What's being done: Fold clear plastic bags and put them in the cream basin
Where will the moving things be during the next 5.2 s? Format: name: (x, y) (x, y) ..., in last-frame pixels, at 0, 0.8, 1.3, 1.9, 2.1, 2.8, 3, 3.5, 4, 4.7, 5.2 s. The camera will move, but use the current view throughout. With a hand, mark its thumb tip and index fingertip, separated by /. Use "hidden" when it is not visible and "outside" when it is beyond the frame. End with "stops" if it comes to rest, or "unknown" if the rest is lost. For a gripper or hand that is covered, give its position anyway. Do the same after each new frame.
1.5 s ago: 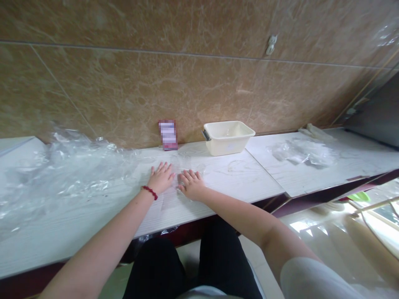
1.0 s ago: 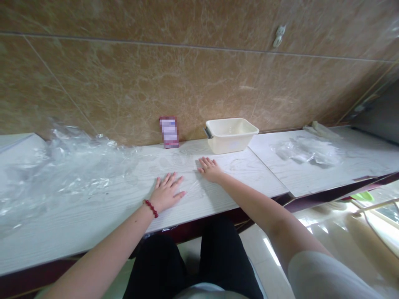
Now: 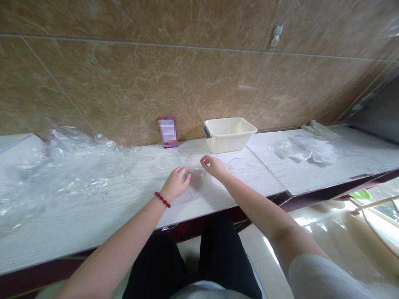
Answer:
clear plastic bag: (188, 178) (182, 181) (181, 182) (180, 182) (180, 182) (172, 184) (170, 185) (168, 183) (167, 181) (162, 177) (158, 178)
left hand: (190, 176)/(192, 170) (186, 173)/(184, 167) (181, 172)/(180, 167) (181, 170)/(182, 166) (190, 183)/(193, 175) (158, 179)/(155, 170) (149, 178)/(147, 170) (154, 167)/(149, 165) (154, 164)/(153, 163) (163, 167)/(160, 161) (148, 161)/(150, 162)
right hand: (202, 163)/(201, 162) (194, 182)/(193, 171) (194, 186)/(192, 174) (198, 181)/(194, 173) (198, 181)/(194, 174) (198, 181)/(194, 174) (197, 181)/(194, 173) (197, 181)/(195, 171) (193, 176)/(192, 167) (167, 164)/(164, 164) (175, 167)/(171, 168)

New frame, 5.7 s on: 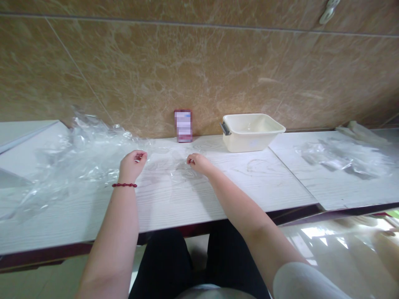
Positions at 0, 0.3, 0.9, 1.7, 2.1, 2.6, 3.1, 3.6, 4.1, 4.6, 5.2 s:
clear plastic bag: (170, 172) (179, 173) (180, 174) (180, 178) (177, 179) (178, 178) (178, 179) (183, 183) (191, 194) (189, 199) (188, 186)
left hand: (149, 155)/(148, 156) (180, 173)/(176, 169) (175, 170)/(175, 169) (179, 171)/(179, 166) (175, 171)/(176, 166) (175, 170)/(175, 163) (177, 169)/(177, 162) (174, 175)/(176, 168) (183, 213)/(189, 198) (177, 217)/(185, 213) (177, 176)/(176, 177)
right hand: (192, 163)/(187, 164) (193, 163)/(188, 165) (194, 162)/(189, 163) (185, 170)/(180, 170) (179, 174)/(175, 167) (186, 171)/(188, 160) (184, 171)/(184, 161) (208, 198)/(204, 193) (216, 207)/(210, 205) (217, 222)/(203, 210) (203, 176)/(206, 177)

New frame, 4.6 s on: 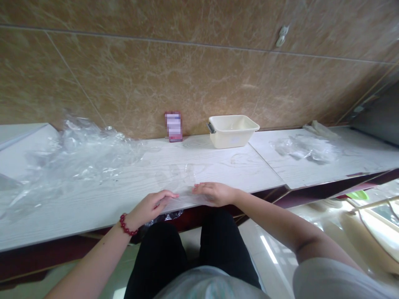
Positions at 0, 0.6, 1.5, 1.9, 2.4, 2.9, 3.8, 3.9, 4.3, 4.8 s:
clear plastic bag: (180, 186) (180, 178) (180, 171) (179, 171) (180, 171) (180, 172) (179, 172) (179, 171) stops
left hand: (171, 200)/(177, 198) (169, 170)/(169, 171) unknown
right hand: (204, 203)/(193, 194) (193, 168)/(195, 170) (196, 166)/(198, 158) (196, 165)/(197, 159) (196, 166)/(196, 159) (195, 166)/(197, 158) (196, 162)/(195, 157) (196, 162)/(194, 156) (197, 161)/(195, 156) (197, 153)/(196, 153)

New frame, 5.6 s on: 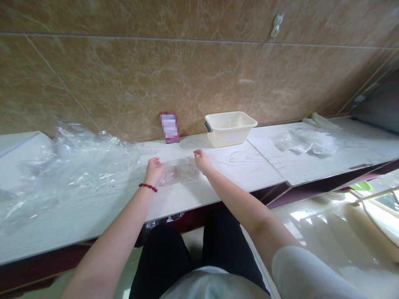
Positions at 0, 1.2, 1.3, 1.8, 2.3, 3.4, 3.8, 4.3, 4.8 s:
clear plastic bag: (179, 171) (177, 171) (180, 171) (184, 171) (183, 173) (174, 156) (178, 157) (180, 161) (179, 156)
left hand: (164, 165)/(160, 159) (168, 168)/(169, 160) (175, 170)/(175, 162) (179, 178)/(175, 168) (182, 179)/(177, 166) (167, 156)/(171, 151) (170, 156)/(172, 152) (168, 158)/(170, 156) (170, 158)/(170, 155)
right hand: (196, 154)/(192, 153) (186, 168)/(187, 163) (186, 168)/(187, 162) (193, 163)/(195, 157) (199, 175)/(197, 178) (183, 154)/(181, 155) (185, 152)/(182, 151) (187, 151)/(187, 153) (187, 147)/(189, 146)

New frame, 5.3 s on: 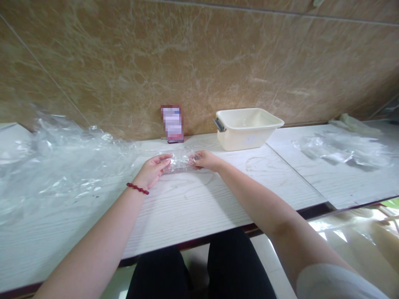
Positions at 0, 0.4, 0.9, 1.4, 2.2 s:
clear plastic bag: (181, 161) (179, 157) (175, 154) (189, 159) (189, 155)
left hand: (171, 162)/(171, 156) (173, 165)/(171, 154) (168, 163)/(166, 150) (184, 172)/(198, 166) (181, 165)/(182, 155)
right hand: (188, 164)/(190, 163) (192, 154)/(194, 150) (197, 148)/(199, 148) (192, 152)/(192, 151) (192, 153)/(191, 153)

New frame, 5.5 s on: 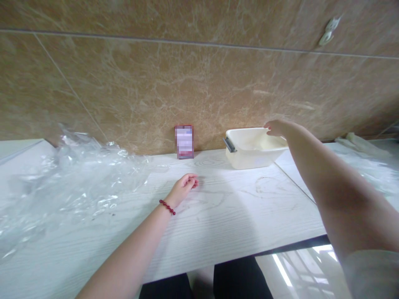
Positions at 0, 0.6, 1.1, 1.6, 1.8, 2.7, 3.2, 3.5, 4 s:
clear plastic bag: hidden hidden hidden (176, 195) (179, 198) (195, 160) (201, 164) (201, 178) (191, 204)
left hand: (195, 180)/(197, 177) (160, 185)/(164, 176) (142, 186)/(143, 189) (166, 194)/(167, 196) (163, 188)/(167, 191) (170, 150)/(169, 149) (168, 156)/(164, 131) (187, 177)/(183, 160) (185, 195)/(171, 179)
right hand: (267, 129)/(266, 127) (207, 191)/(202, 190) (208, 192)/(204, 190) (197, 199)/(195, 184) (195, 196)/(193, 192) (208, 148)/(210, 142) (217, 141)/(220, 144) (220, 151)/(220, 153) (208, 198)/(205, 197)

